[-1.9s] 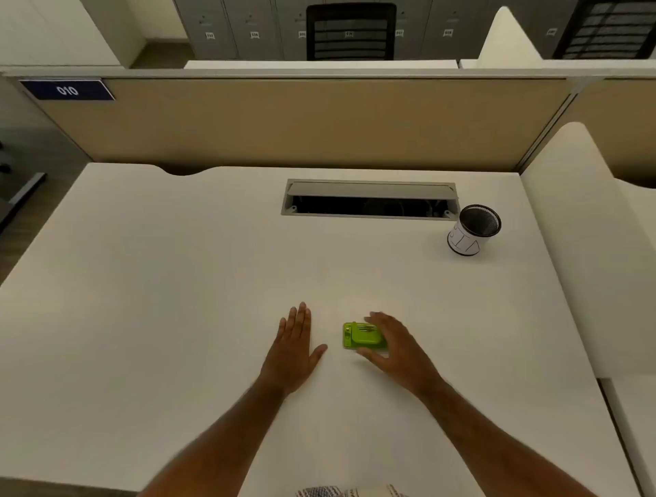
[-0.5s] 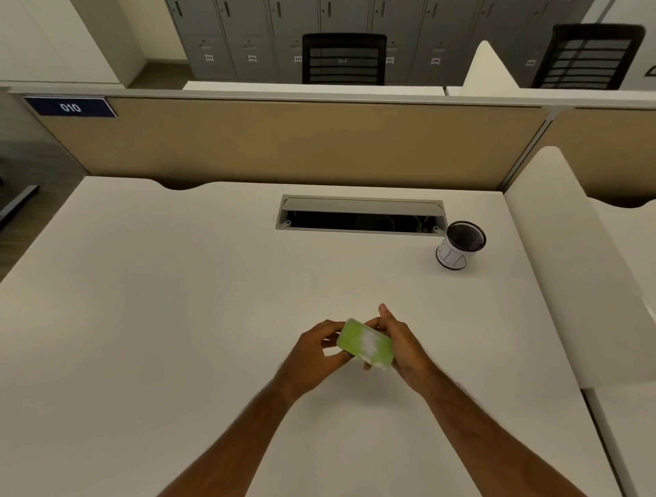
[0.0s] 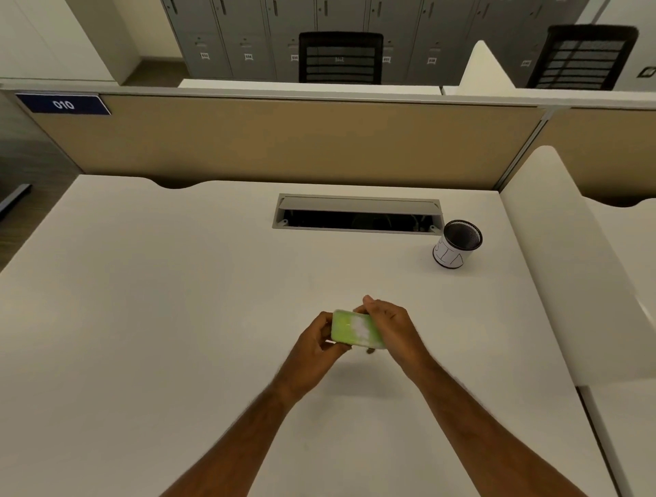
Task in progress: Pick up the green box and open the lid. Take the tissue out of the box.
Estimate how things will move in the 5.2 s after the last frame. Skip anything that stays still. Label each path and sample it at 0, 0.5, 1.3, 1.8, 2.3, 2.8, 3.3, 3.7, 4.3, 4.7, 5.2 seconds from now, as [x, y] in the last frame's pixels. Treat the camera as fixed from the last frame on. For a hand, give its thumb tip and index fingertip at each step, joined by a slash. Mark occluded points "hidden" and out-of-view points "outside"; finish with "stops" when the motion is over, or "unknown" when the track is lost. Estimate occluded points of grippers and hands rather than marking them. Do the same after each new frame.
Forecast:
green box-shaped hole punch: [358, 330] [349, 323] [347, 322] [357, 323] [352, 325] [350, 323] [351, 320] [354, 319] [367, 314] [377, 314] [376, 314]
translucent plastic lid: [358, 329] [347, 320] [351, 317] [375, 292] [394, 313] [387, 345] stops
left hand: [351, 340]/[348, 323] [341, 337]/[337, 329] [352, 328]/[346, 321] [349, 334]/[343, 318] [344, 335]/[339, 319] [339, 334]/[337, 316] [339, 330]/[338, 312] [343, 322]/[343, 306] [360, 324]/[364, 298] [363, 325]/[376, 313] [367, 330]/[380, 309]
right hand: [366, 300]/[355, 314] [324, 333]/[328, 299] [334, 320]/[332, 298] [382, 280]/[361, 272] [400, 293]/[385, 291] [391, 337]/[390, 334] [391, 312]/[378, 316] [377, 299]/[351, 300] stops

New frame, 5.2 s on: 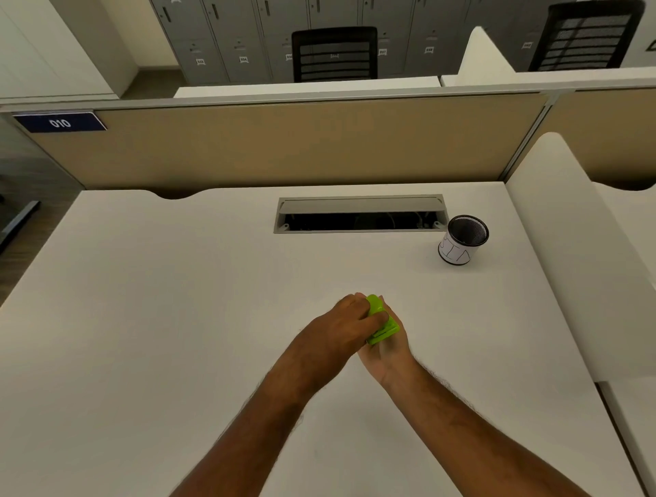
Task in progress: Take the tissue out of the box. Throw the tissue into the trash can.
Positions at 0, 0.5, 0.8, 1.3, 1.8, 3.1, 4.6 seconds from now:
green box-shaped hole punch: [380, 320] [364, 305] [353, 300] [347, 289] [354, 284] [360, 275] [359, 277]
white paper scraps: [378, 329] [378, 330] [383, 328] [405, 314] [444, 258] [478, 218] [463, 238]
left hand: [372, 337]/[384, 315] [354, 311]/[356, 291] [347, 310]/[340, 288] [340, 302]/[332, 285] [347, 295]/[342, 280] [353, 283]/[348, 270] [352, 287]/[346, 272]
right hand: [377, 299]/[358, 302] [379, 300]/[361, 297] [384, 298]/[367, 298] [405, 287]/[396, 293] [442, 237]/[444, 250] [493, 188]/[470, 203] [509, 183]/[479, 186]

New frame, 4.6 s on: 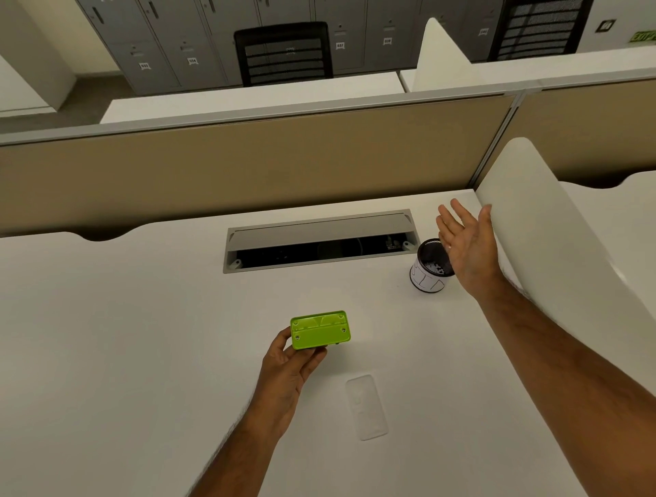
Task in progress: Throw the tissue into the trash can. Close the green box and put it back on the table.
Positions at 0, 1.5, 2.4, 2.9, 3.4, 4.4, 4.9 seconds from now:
green box-shaped hole punch: [320, 330] [320, 328] [318, 328] [307, 351] [297, 388] [289, 424] [294, 430]
translucent plastic lid: [366, 407] [366, 407] [366, 407] [366, 407] [365, 400] [340, 390] [289, 417]
left hand: [312, 345]/[304, 324] [312, 344]/[305, 323] [309, 345]/[304, 324] [298, 367]/[292, 345] [286, 408]/[280, 381] [276, 447]/[274, 417] [284, 444]/[283, 417]
right hand: [480, 206]/[447, 206] [439, 257]/[432, 226] [435, 235]/[437, 223] [393, 315]/[397, 304] [350, 417]/[377, 383] [354, 396]/[350, 402] [315, 432]/[289, 408]

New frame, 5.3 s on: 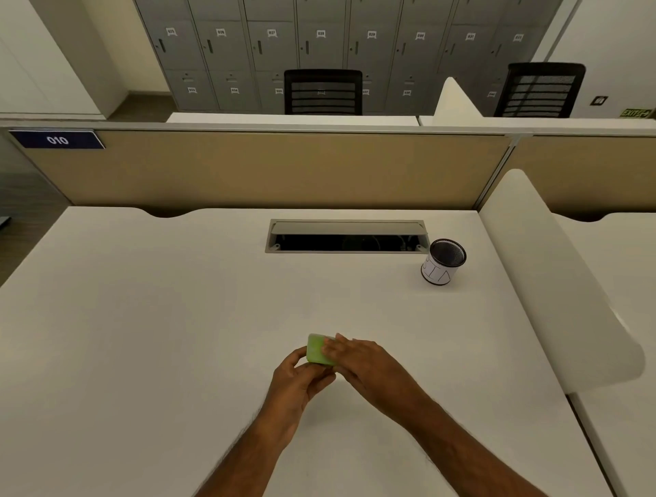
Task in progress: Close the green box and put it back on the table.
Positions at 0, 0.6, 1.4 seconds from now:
green box-shaped hole punch: [328, 350] [334, 356] [340, 364]
left hand: [323, 364]/[325, 350] [335, 373]/[316, 343] [326, 364]/[325, 360]
right hand: [339, 371]/[325, 349] [357, 363]/[333, 347] [350, 377]/[358, 351]

